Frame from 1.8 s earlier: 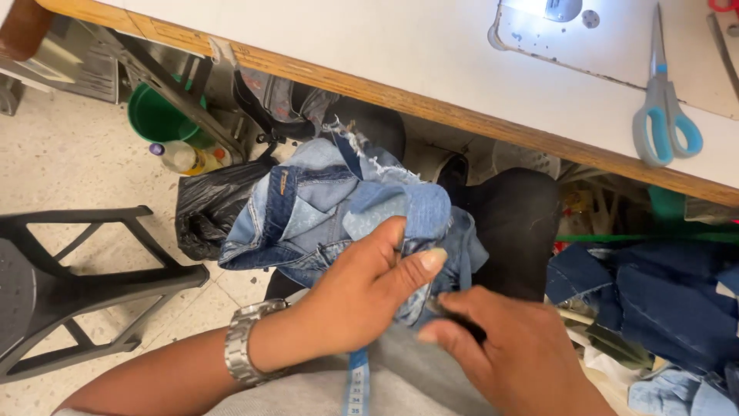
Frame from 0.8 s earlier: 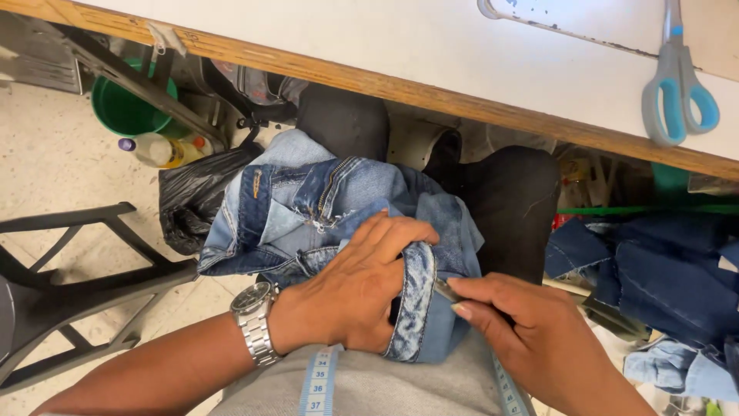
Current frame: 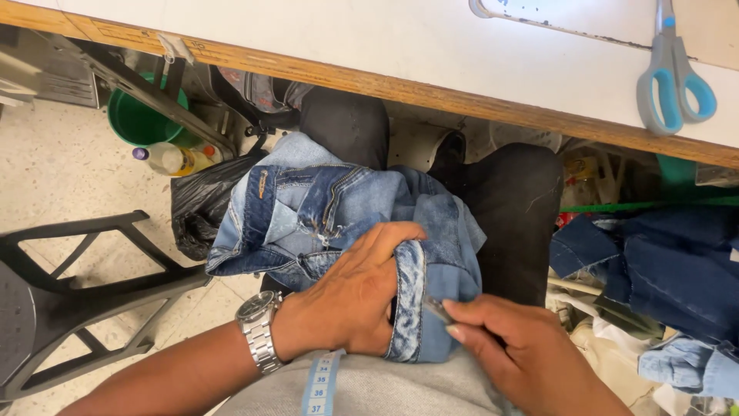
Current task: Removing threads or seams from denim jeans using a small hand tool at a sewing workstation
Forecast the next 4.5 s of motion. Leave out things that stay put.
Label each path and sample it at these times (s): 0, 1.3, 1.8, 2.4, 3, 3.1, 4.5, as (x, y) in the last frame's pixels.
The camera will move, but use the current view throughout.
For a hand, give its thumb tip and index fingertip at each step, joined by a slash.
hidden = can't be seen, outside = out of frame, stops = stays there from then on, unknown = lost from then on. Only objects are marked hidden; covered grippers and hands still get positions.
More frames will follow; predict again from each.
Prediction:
faded blue denim jeans: (358, 225) (352, 234) (349, 230) (350, 232) (354, 236) (350, 234) (344, 230)
small metal blade: (439, 311) (432, 334) (475, 311) (486, 245) (495, 194) (479, 201) (488, 234)
left hand: (397, 322)/(414, 263) (427, 318)/(425, 230) (422, 329)/(445, 255) (416, 357)/(454, 296) (404, 362)/(448, 263) (398, 354)/(446, 263) (430, 285)/(386, 274)
right hand: (455, 330)/(444, 303) (453, 358)/(433, 330) (496, 316)/(485, 295) (484, 245)/(481, 248) (497, 252)/(501, 260) (497, 245)/(501, 249) (504, 253)/(512, 240)

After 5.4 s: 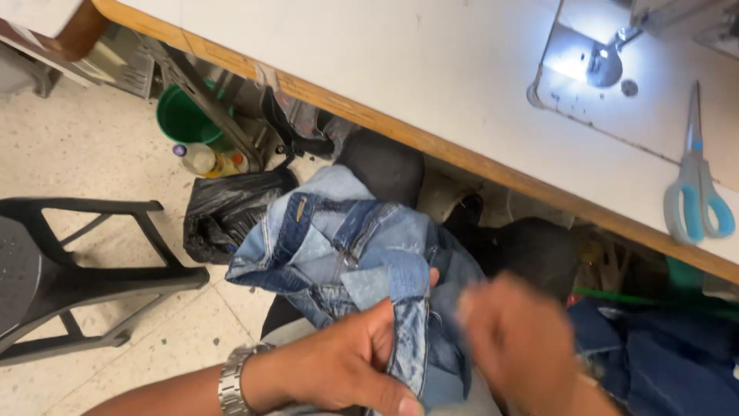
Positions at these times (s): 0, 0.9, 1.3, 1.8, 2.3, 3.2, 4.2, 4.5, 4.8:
faded blue denim jeans: (367, 272) (367, 273) (367, 268) (369, 271) (366, 273) (392, 248) (388, 245) (385, 246) (381, 246)
small metal blade: hidden (466, 238) (480, 267) (479, 295) (478, 331) (533, 269) (473, 286) (455, 303) (451, 305)
left hand: (414, 399)/(434, 269) (407, 411)/(433, 279) (417, 388)/(442, 268) (426, 390)/(439, 265) (419, 407)/(414, 357) (447, 340)/(424, 259) (437, 256)/(417, 273) (450, 274)/(408, 289) (453, 275)/(394, 282)
right hand: (476, 282)/(478, 277) (465, 280)/(466, 271) (487, 289)/(491, 277) (424, 307)/(442, 335) (439, 314)/(435, 276) (498, 244)/(491, 248) (489, 309)/(482, 285) (463, 318)/(452, 298) (457, 323)/(444, 296)

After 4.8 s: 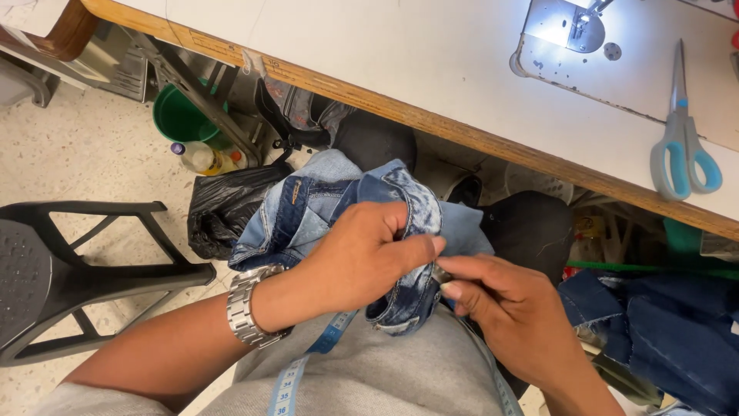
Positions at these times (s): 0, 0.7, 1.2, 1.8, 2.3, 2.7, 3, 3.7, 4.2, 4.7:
faded blue denim jeans: (369, 220) (362, 219) (355, 231) (357, 236) (350, 239) (347, 238) (342, 242) (346, 246) (344, 250) (352, 211)
small metal blade: (441, 274) (424, 297) (424, 303) (438, 315) hidden hidden hidden hidden (448, 183) (460, 206)
left hand: (439, 243)/(383, 252) (421, 205)/(369, 233) (420, 279)/(361, 292) (419, 301)/(389, 305) (396, 333)/(369, 318) (381, 362)/(399, 289) (371, 365)/(383, 303) (370, 375)/(399, 279) (361, 382)/(396, 281) (384, 222)/(379, 151)
right hand: (447, 290)/(434, 267) (439, 315)/(429, 295) (435, 317)/(425, 294) (447, 336)/(432, 308) (442, 297)/(428, 287) (436, 291)/(420, 285) (407, 300)/(399, 284) (455, 232)/(446, 232) (453, 210)/(451, 201) (414, 298)/(449, 251)

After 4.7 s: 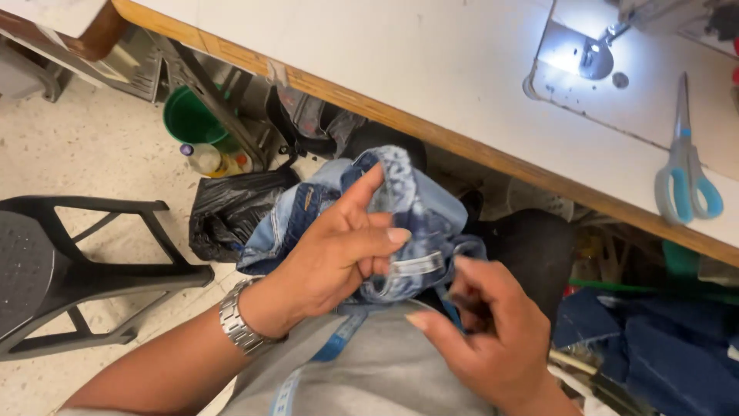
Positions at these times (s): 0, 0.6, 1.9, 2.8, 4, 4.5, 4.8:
faded blue denim jeans: (369, 225) (370, 237) (380, 242) (382, 242) (389, 257) (384, 252) (374, 237)
small metal blade: (471, 225) (487, 257) (444, 295) (444, 300) (444, 346) (437, 342) (431, 332)
left hand: (402, 238)/(396, 169) (417, 285)/(425, 283) (429, 284)/(387, 299) (432, 296)/(403, 319) (443, 310)/(394, 331) (443, 286)/(396, 305) (422, 289)/(387, 301)
right hand: (426, 314)/(462, 268) (449, 276)/(465, 247) (455, 321)/(452, 299) (450, 330)/(447, 305) (455, 368)/(447, 352) (445, 359)/(437, 343) (427, 291)/(447, 302)

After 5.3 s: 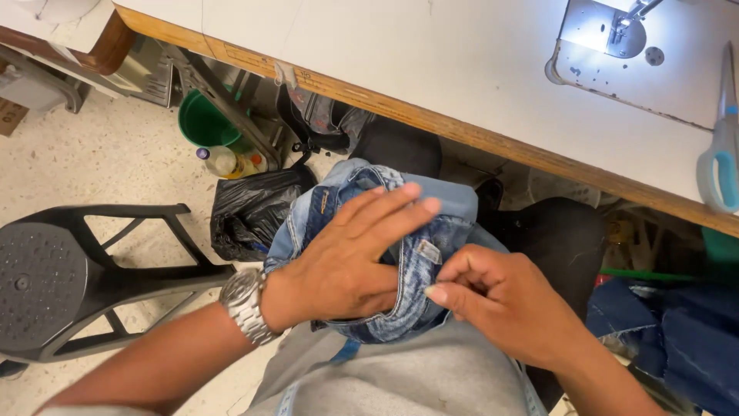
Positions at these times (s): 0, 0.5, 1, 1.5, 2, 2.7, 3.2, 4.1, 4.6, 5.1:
faded blue denim jeans: (381, 237) (382, 253) (381, 256) (380, 260) (375, 258) (382, 272) (382, 271) (379, 270) (382, 266) (386, 260)
small metal blade: (442, 312) (433, 298) (437, 318) (435, 314) (450, 303) (454, 342) (453, 381) (512, 221) (494, 256) (465, 302)
left hand: (409, 274)/(387, 282) (412, 332)/(416, 284) (430, 347)/(427, 276) (438, 347)/(436, 288) (442, 317)/(433, 284) (451, 341)/(444, 288) (454, 330)/(451, 268) (432, 379)/(451, 323) (427, 289)/(403, 286) (446, 315)/(449, 308)
right hand: (433, 287)/(447, 297) (443, 315)/(433, 297) (448, 336)/(439, 321) (446, 333)/(440, 315) (457, 325)/(448, 302) (465, 364)/(457, 349) (459, 392)/(445, 371) (504, 270)/(508, 266) (509, 291)/(506, 276) (484, 331)/(476, 311)

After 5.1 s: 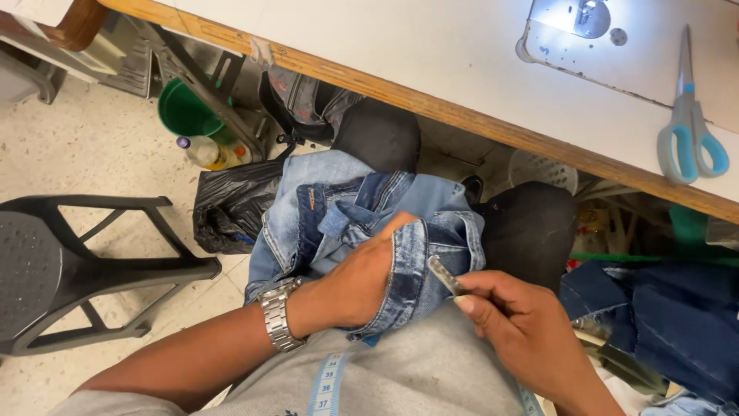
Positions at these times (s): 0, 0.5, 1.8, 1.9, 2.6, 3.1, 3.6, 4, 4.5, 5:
small metal blade: (446, 276) (437, 284) (415, 286) (414, 289) (417, 311) (416, 318) (414, 310) hidden hidden hidden
left hand: (426, 286)/(428, 278) (440, 301)/(442, 273) (400, 263)/(351, 289) (407, 286)/(379, 299) (411, 283)/(384, 304) (407, 255)/(386, 273) (404, 233)/(385, 252) (404, 221)/(373, 264) (401, 224)/(402, 265) (403, 227)/(418, 261)
right hand: (464, 303)/(456, 285) (447, 298)/(440, 282) (425, 297)/(413, 285) (422, 300)/(413, 285) (425, 326)/(419, 320) (427, 334)/(419, 328) (429, 334)/(428, 331) (436, 301)/(422, 298) (424, 310)/(418, 304) (436, 304)/(426, 285)

